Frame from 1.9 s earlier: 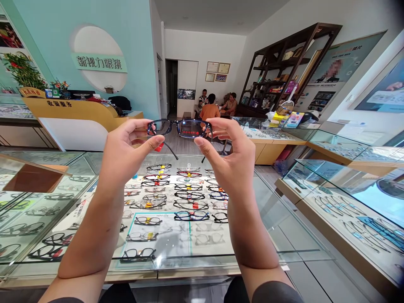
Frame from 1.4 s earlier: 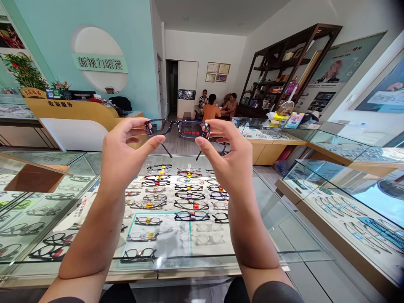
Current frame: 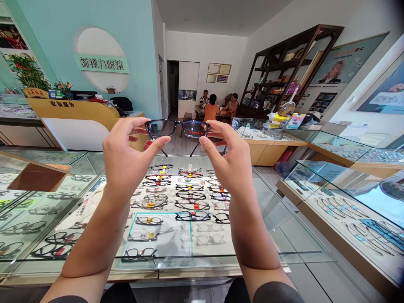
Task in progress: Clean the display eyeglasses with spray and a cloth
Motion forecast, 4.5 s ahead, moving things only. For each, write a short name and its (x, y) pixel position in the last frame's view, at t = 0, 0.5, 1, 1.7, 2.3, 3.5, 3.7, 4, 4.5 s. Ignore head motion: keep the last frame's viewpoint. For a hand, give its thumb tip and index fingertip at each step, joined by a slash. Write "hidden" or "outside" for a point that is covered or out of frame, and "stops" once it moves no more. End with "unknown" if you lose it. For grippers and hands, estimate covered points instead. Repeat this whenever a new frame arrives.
black eyeglasses with red tag and lens lettering: (177, 129) (179, 127) (173, 124) (175, 126) (179, 128) (185, 144) (186, 145) (184, 144) (186, 136)
left hand: (171, 137)/(153, 123) (169, 137)/(154, 118) (174, 133)/(151, 106) (171, 135)/(141, 105) (180, 147)/(151, 108) (185, 157)/(172, 117) (187, 157)/(174, 118) (187, 155)/(173, 116) (186, 142)/(183, 148)
right hand: (201, 138)/(201, 122) (200, 137)/(202, 119) (195, 137)/(197, 115) (210, 129)/(202, 113) (212, 126)/(202, 121) (192, 139)/(191, 142) (188, 143)/(188, 148) (187, 144)/(187, 149) (185, 140)/(183, 144)

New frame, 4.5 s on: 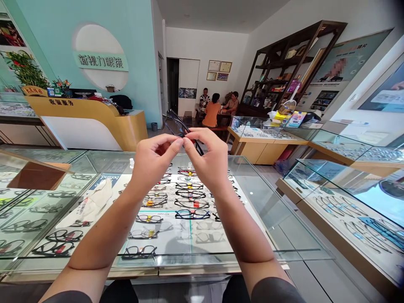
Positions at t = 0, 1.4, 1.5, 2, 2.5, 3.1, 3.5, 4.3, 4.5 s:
black eyeglasses with red tag and lens lettering: (186, 135) (144, 207) (147, 205) (151, 201) (155, 202) stops
black eyeglasses with red tag: (157, 183) (157, 183) (157, 183) (157, 183) (157, 183) (158, 179) (167, 172) (183, 176) (181, 177)
left hand: (185, 140)/(183, 147) (157, 189)/(155, 189) (157, 191)/(155, 191) (152, 191)/(154, 192) (155, 180)/(156, 179) (156, 178)/(156, 178) (168, 170)/(164, 170) (182, 174)/(177, 173) (182, 175)/(176, 174)
right hand: (184, 139)/(182, 142) (198, 167)/(201, 172) (199, 167)/(201, 172) (198, 170)/(200, 173) (197, 172)/(200, 175) (197, 173)/(201, 176) (194, 175)/(197, 178) (181, 177)/(186, 179) (180, 179)/(183, 180)

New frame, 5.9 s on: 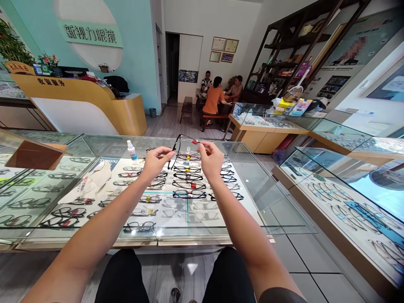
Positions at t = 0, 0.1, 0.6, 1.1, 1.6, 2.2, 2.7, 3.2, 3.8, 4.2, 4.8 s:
black eyeglasses with red tag: (178, 151) (179, 151) (180, 154) (181, 154) (182, 154) (177, 151) (171, 146) (178, 151) (182, 148) (185, 146) (185, 145)
left hand: (176, 152)/(173, 154) (177, 153)/(173, 155) (180, 156)/(177, 156) (182, 158)/(177, 159) (182, 158)/(177, 159) (178, 154)/(175, 154) (173, 149)/(170, 150) (180, 157)/(177, 155) (168, 148)/(166, 150) (130, 135)/(131, 136) (132, 142)/(124, 142)
right hand: (200, 144)/(199, 145) (203, 143)/(203, 141) (183, 154)/(192, 143) (183, 155)/(193, 140) (186, 155)/(193, 139) (191, 157)/(193, 139) (189, 160)/(189, 145) (171, 166)/(172, 157) (175, 161)/(174, 152) (178, 158)/(177, 148) (180, 157)/(177, 147)

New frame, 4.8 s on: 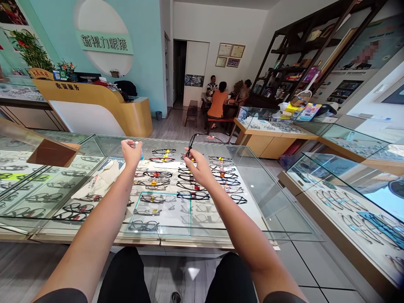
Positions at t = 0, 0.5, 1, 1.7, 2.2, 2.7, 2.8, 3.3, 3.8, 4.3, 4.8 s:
black eyeglasses with red tag: (191, 147) (191, 147) (192, 147) (187, 150) (182, 153) (180, 154) (184, 153) (189, 151) stops
small white spray bottle: (139, 152) (139, 149) (154, 145) (161, 153) (164, 156) (167, 155) (168, 155) (167, 154) (139, 145) (140, 149) (141, 149)
left hand: (140, 143)/(132, 143) (145, 149)/(141, 148) (162, 139)/(158, 149) (156, 134)/(162, 159) (166, 141)/(166, 161) (170, 144)/(170, 162) (170, 144)/(170, 163) (167, 143)/(168, 157) (144, 148)/(142, 145) (144, 152)/(143, 150) (143, 151)/(134, 144)
right hand: (185, 158)/(182, 149) (186, 157)/(183, 151) (188, 156)/(184, 152) (185, 157)/(180, 157) (180, 160)/(174, 163) (181, 160)/(172, 163) (184, 156)/(175, 159) (189, 152)/(180, 154) (190, 152)/(181, 154) stops

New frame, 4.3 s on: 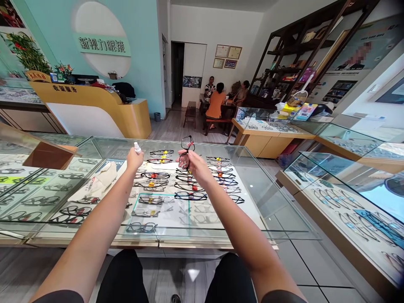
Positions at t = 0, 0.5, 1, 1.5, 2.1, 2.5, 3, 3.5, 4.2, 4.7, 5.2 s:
beige cleaning cloth: (104, 178) (104, 178) (106, 178) (105, 178) (107, 161) (171, 168) (179, 170) (179, 171) (178, 172) stops
left hand: (142, 153)/(140, 151) (141, 152)/(132, 145) (114, 176)/(109, 171) (111, 167)/(102, 165) (109, 139)/(108, 142) (172, 139)/(169, 142) (181, 153)/(178, 156) (183, 156)/(182, 156) (185, 160)/(186, 160) (189, 166)/(186, 163) (189, 169)/(184, 163)
right hand: (188, 152)/(178, 154) (189, 151)/(180, 153) (189, 151)/(180, 152) (188, 152)/(180, 152) (190, 150)/(181, 152) (192, 149)/(184, 149) (193, 149)/(184, 149) (192, 150)/(183, 150) (190, 151)/(181, 152) (188, 153)/(180, 154) (186, 154)/(180, 155)

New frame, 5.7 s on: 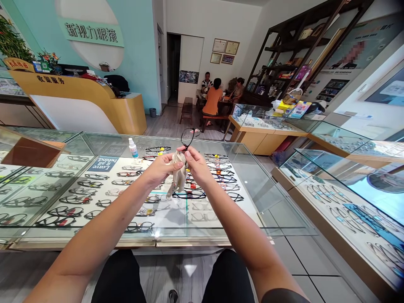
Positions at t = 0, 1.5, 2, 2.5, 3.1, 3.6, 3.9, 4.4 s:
left hand: (187, 166)/(182, 162) (188, 163)/(181, 155) (184, 156)/(184, 159) (192, 167)/(184, 163) (187, 160)/(172, 158) (189, 161)/(183, 159) (189, 161)/(184, 155) (192, 162)/(186, 157)
right hand: (185, 151)/(177, 152) (185, 152)/(179, 162) (184, 151)/(179, 161) (186, 150)/(176, 153) (188, 148)/(177, 150) (189, 149)/(177, 152) (188, 149)/(177, 151) (186, 150)/(172, 153)

